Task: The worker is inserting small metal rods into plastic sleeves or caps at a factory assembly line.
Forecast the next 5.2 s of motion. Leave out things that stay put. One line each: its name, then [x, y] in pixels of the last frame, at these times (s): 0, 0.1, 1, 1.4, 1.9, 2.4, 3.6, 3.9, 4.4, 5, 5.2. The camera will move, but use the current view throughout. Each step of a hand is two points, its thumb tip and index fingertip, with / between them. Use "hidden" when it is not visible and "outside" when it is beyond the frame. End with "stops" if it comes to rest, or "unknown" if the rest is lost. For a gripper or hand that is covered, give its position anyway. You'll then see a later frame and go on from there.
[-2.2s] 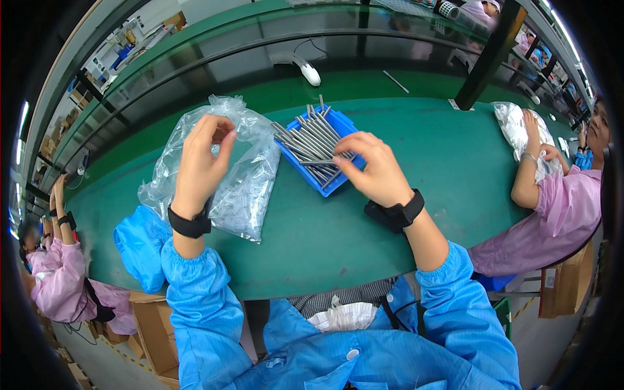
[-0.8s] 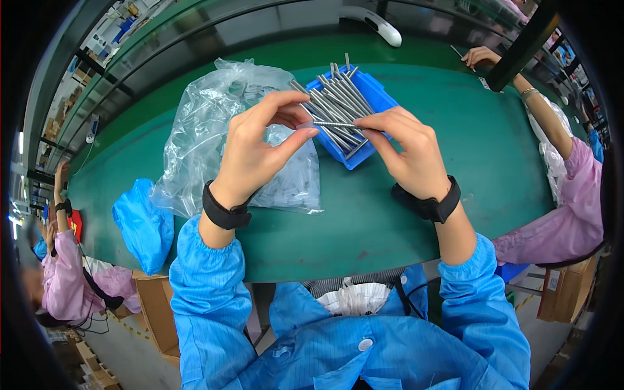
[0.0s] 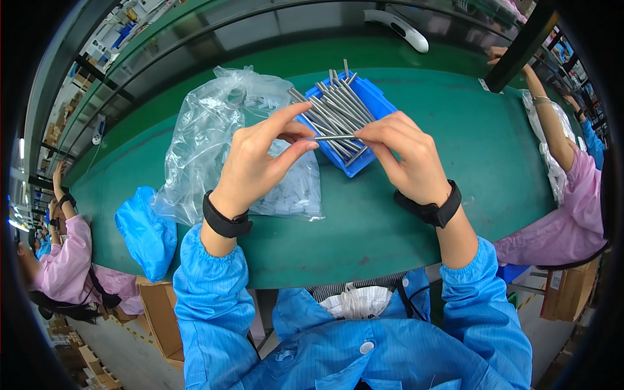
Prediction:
thin metal spring rod: [343, 137] [343, 137] [349, 139] [349, 142] [351, 146] [378, 112] [356, 129] [347, 137] [346, 138] [344, 142] [344, 143]
small clear plastic cap: [309, 139] [309, 139] [312, 140] [315, 140] [316, 143] [372, 88] hidden hidden hidden hidden hidden
small clear plastic cap: hidden hidden hidden hidden hidden hidden [254, 114] [301, 138] [307, 137] [309, 140] [309, 142]
left hand: [309, 145]/[311, 104] [310, 145]/[311, 104] [312, 148]/[313, 134] [311, 146]/[313, 133] [316, 151]/[317, 136] [261, 143]/[263, 130] [251, 121]/[252, 110] [292, 148]/[293, 134] [297, 147]/[300, 133] [300, 151]/[305, 140] [303, 153]/[307, 141]
right hand: [372, 142]/[362, 135] [372, 142]/[363, 134] [365, 145]/[367, 134] [366, 148]/[368, 140] [362, 152]/[364, 143] [376, 126]/[378, 118] [370, 139]/[370, 130] [364, 144]/[363, 133] [363, 148]/[362, 135] [364, 151]/[359, 138] [364, 151]/[359, 140]

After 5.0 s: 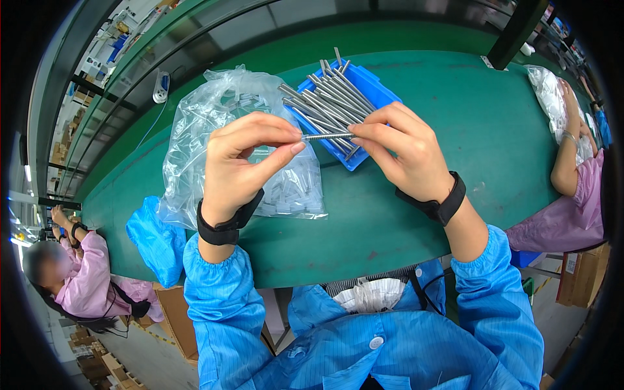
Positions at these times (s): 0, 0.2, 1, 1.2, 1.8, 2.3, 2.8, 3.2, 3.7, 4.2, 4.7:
thin metal spring rod: [339, 136] [339, 137] [342, 140] [335, 140] [332, 140] [338, 146] [339, 141] [336, 147] [344, 146] [340, 148] [333, 153]
left hand: [295, 149]/[297, 138] [298, 151]/[300, 139] [300, 141]/[303, 136] [300, 143]/[302, 132] [301, 143]/[303, 134] [310, 152]/[310, 141] [307, 145]/[306, 133] [311, 150]/[310, 139] [315, 150]/[313, 141] stops
right hand: [362, 143]/[355, 130] [363, 143]/[356, 132] [356, 147]/[360, 138] [355, 146]/[362, 139] [353, 147]/[364, 145] [355, 153]/[360, 146] [358, 150]/[364, 138] [357, 154]/[358, 146] [358, 153]/[358, 144] [356, 152]/[360, 144] [355, 156]/[357, 155]

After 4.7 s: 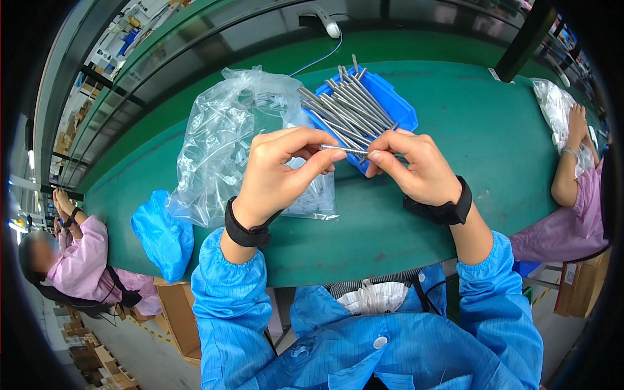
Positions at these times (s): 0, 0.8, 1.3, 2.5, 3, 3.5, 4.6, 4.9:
thin metal spring rod: [359, 152] [358, 152] [350, 145] [400, 23] stops
thin metal spring rod: hidden hidden hidden hidden [370, 106] [383, 118] [355, 138] [358, 136]
left hand: [334, 153]/[333, 146] [332, 152]/[332, 146] [324, 141]/[319, 140] [277, 137]/[279, 132] [276, 143]/[277, 139] [274, 146]/[271, 135] [321, 149]/[317, 119] [324, 145]/[317, 117]
right hand: [370, 159]/[371, 158] [368, 161]/[373, 157] [366, 150]/[373, 147] [365, 115]/[372, 111] [375, 118]/[381, 112] [386, 125]/[386, 117] [372, 148]/[370, 133] [379, 146]/[372, 132]

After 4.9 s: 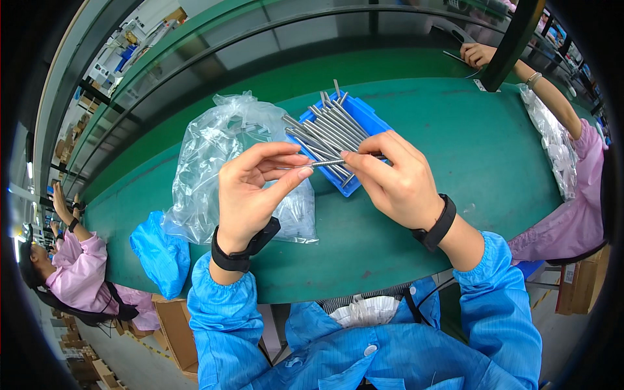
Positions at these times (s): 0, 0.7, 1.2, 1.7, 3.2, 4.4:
left hand: [305, 172]/[298, 146] [305, 170]/[297, 147] [305, 170]/[297, 148] [318, 175]/[311, 147] [280, 164]/[281, 145] [275, 184]/[276, 153]
right hand: [358, 170]/[350, 158] [358, 164]/[354, 155] [356, 167]/[352, 158] [352, 173]/[348, 165] [357, 167]/[359, 157] [365, 161]/[362, 150]

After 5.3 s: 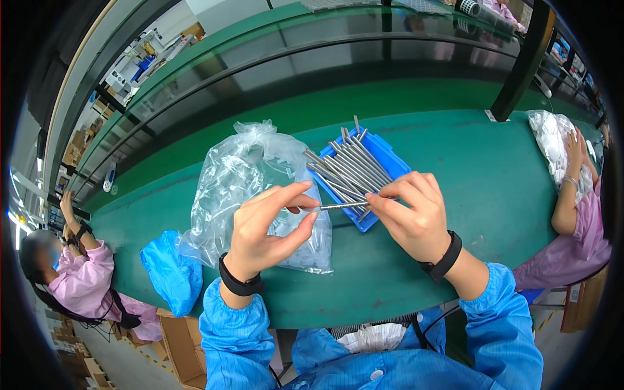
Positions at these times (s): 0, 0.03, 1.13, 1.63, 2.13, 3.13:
thin metal spring rod: [352, 205] [352, 204] [350, 201] [352, 205] [355, 206] [454, 105]
small clear plastic cap: [313, 209] [313, 208] [320, 201] [324, 207] [329, 209] hidden
left hand: [309, 213]/[308, 181] [310, 213]/[308, 181] [315, 207]/[308, 167] [321, 209]/[318, 171] [330, 214]/[329, 174] [280, 219]/[281, 213]
right hand: [376, 205]/[374, 201] [376, 205]/[374, 202] [377, 201]/[381, 203] [376, 201]/[381, 205] [380, 202]/[385, 205] [363, 185]/[365, 179]

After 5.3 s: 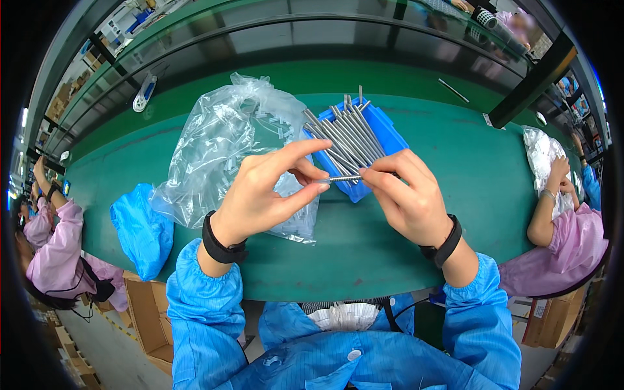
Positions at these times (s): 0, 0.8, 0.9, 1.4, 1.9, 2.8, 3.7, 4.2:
left hand: [320, 187]/[328, 140] [327, 191]/[341, 140] [327, 191]/[342, 139] [331, 184]/[336, 138] [336, 191]/[336, 182] [333, 191]/[336, 184] [336, 186]/[336, 177] [341, 185]/[340, 176]
right hand: [375, 186]/[367, 174] [369, 194]/[361, 182] [368, 194]/[361, 182] [371, 188]/[366, 177] [359, 196]/[358, 186] [361, 198]/[358, 187] [362, 188]/[370, 180] [362, 187]/[370, 181]

